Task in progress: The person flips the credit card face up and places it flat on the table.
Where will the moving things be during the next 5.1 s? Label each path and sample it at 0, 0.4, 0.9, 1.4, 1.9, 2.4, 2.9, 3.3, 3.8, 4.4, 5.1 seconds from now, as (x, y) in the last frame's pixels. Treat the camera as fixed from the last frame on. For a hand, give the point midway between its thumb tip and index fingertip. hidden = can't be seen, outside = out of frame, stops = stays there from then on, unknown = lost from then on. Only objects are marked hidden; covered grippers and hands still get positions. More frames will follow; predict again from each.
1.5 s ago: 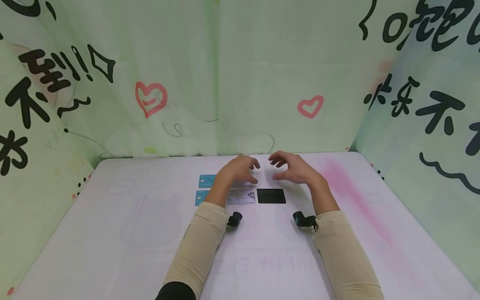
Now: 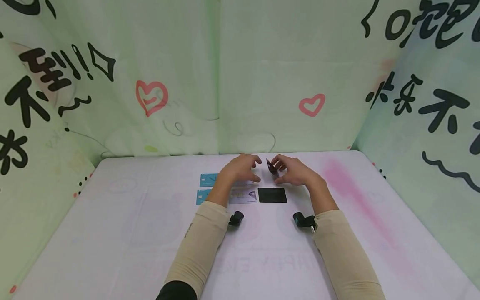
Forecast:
black card with small chip: (271, 167) (271, 170) (271, 171) (270, 173) (269, 175) stops

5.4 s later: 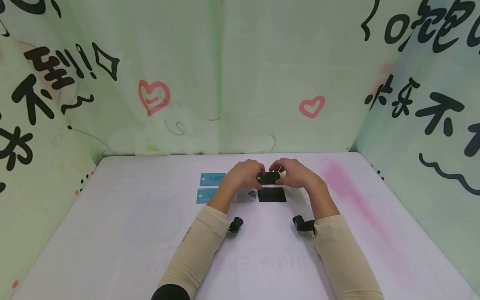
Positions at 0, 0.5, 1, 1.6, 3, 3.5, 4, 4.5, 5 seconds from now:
black VIP card: (271, 195) (271, 195) (272, 194) (272, 194) (273, 195) (273, 195) (274, 193) (276, 190) (279, 186)
left hand: (269, 181) (270, 188) (271, 192) (270, 193) (269, 195) (270, 194) (270, 193) (272, 190) (274, 188)
right hand: (279, 176) (283, 187) (285, 193) (286, 194) (286, 195) (285, 194) (287, 192) (289, 188) (293, 184)

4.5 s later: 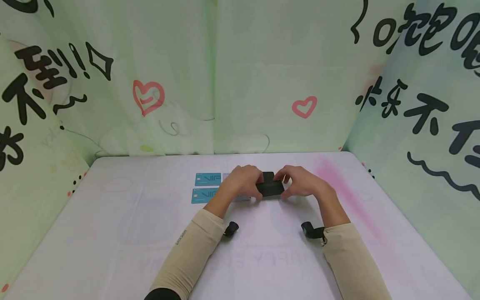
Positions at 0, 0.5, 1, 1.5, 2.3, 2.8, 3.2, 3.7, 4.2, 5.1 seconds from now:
black VIP card: (270, 189) (273, 185) (278, 185) (281, 185) (285, 183) (283, 183) (281, 183) (278, 184) (277, 184) (271, 184)
left hand: (267, 190) (269, 187) (265, 184) (261, 182) stops
right hand: (283, 188) (287, 183) (290, 181) (293, 179) (293, 176) (290, 176) (286, 177) (282, 177) (279, 179) (277, 185)

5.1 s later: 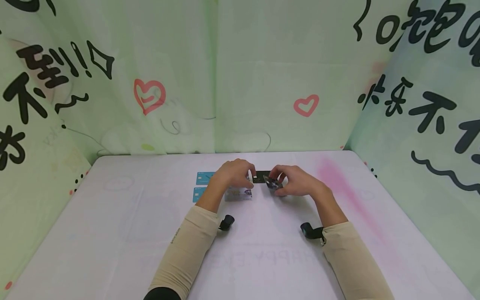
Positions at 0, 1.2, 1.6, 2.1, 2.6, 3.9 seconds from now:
left hand: (260, 180) (269, 186) (267, 186) (265, 185) (263, 190) (264, 192)

